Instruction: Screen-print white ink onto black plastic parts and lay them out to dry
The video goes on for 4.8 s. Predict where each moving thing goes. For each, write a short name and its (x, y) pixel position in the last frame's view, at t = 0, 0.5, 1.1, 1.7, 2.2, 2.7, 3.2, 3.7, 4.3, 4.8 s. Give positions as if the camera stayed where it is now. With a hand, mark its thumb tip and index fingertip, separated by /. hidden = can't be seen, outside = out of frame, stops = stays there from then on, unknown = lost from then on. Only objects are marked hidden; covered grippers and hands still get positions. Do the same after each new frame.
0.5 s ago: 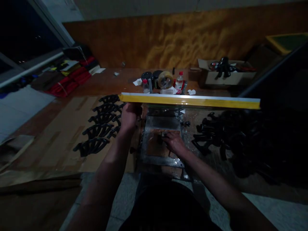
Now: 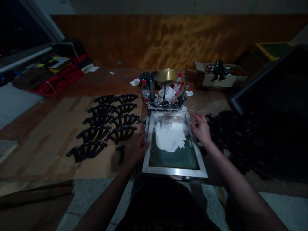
aluminium printing screen with yellow edge: (172, 142) (170, 141) (171, 142) (187, 108) (187, 108) (187, 108) (172, 141) (170, 142) (171, 142) (192, 104)
small ink squeegee: (168, 119) (166, 146) (167, 118) (168, 95) (168, 95) (168, 95) (168, 95) (164, 144) (165, 129) (166, 111)
curved black plastic part: hidden hidden hidden (165, 139) (110, 156) (113, 155) (115, 153) stops
curved black plastic part: hidden hidden hidden hidden (199, 139) (168, 139) hidden hidden hidden (168, 140)
right hand: (188, 122)/(189, 115) (173, 146)/(167, 146) (170, 120)/(168, 109) (167, 143)/(167, 141) (202, 138)/(196, 135) (173, 138)/(169, 136) (196, 123)/(194, 122) (172, 145)/(167, 145) (166, 135)/(161, 128) (178, 131)/(181, 132)

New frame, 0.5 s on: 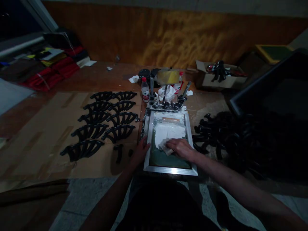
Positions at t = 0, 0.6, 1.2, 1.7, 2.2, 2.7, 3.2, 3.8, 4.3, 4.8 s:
aluminium printing screen with yellow edge: (170, 141) (171, 142) (191, 109) (191, 109) (191, 109) (172, 141) (169, 142) (170, 142) (194, 104) (179, 102)
small ink squeegee: (166, 146) (167, 118) (170, 94) (170, 94) (170, 94) (170, 94) (165, 144) (165, 129) (168, 111) (170, 93)
curved black plastic part: hidden hidden (165, 139) (108, 155) (111, 154) (113, 152) stops
curved black plastic part: hidden hidden hidden (198, 139) (167, 139) hidden hidden hidden (167, 140) (142, 143)
right hand: (172, 146)/(167, 146) (171, 120)/(169, 108) (166, 143)/(167, 141) (201, 139)/(195, 136) (173, 138)/(169, 136) (197, 123)/(194, 123) (172, 146)/(167, 145) (167, 135)/(161, 128) (179, 131)/(180, 132) (169, 143)/(169, 145)

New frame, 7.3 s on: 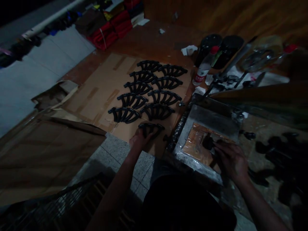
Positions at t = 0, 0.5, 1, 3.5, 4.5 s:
curved black plastic part: (143, 129) (144, 127) (145, 127) hidden (149, 132)
white tissue: hidden hidden hidden outside (251, 164)
left hand: (152, 133)/(142, 129) (153, 132)/(144, 127) (153, 133)/(144, 129) (233, 148)/(227, 140) (259, 164)/(248, 157)
right hand: (217, 149)/(213, 144) (214, 148)/(210, 143) (214, 147)/(211, 143) outside (274, 171)/(261, 149)

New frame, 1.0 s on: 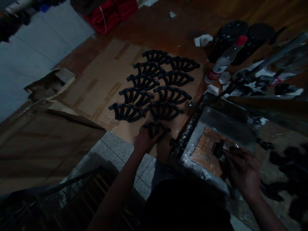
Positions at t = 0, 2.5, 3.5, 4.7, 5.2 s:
curved black plastic part: (149, 128) hidden (155, 136) stops
clear bottle with red cap: (224, 61) (224, 61) (224, 61) (229, 60) (224, 70)
white tissue: hidden outside (277, 187) hidden hidden
left hand: (157, 135)/(148, 129) (253, 162)/(245, 152) (292, 191)/(274, 177) (225, 72)/(218, 69) (224, 78)/(217, 74)
right hand: (228, 158)/(223, 152) outside outside/(288, 168) unknown

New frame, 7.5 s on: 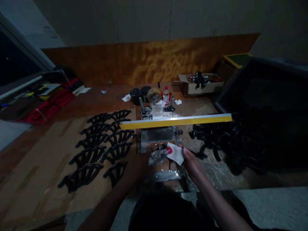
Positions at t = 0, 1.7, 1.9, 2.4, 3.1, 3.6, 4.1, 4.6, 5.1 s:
curved black plastic part: (123, 169) hidden hidden (124, 166) (124, 165) (146, 167) (147, 172) (147, 169) (147, 168)
clear bottle with red cap: (159, 156) (137, 109) stops
white tissue: (176, 153) (186, 151) (184, 151) (175, 150) (169, 150) (149, 158) (148, 158) (152, 161) (152, 159)
left hand: (153, 166)/(152, 155) (141, 143)/(142, 139) (136, 158)/(135, 157) (124, 176)/(120, 173) (122, 172)/(119, 171) (143, 177)/(144, 172) stops
right hand: (183, 147)/(177, 145) (188, 147)/(189, 147) (185, 150)/(187, 151) (175, 149)/(179, 149) (170, 148)/(173, 148) (155, 163)/(147, 159) (151, 168)/(144, 162) (156, 172)/(146, 166) (155, 169)/(146, 165)

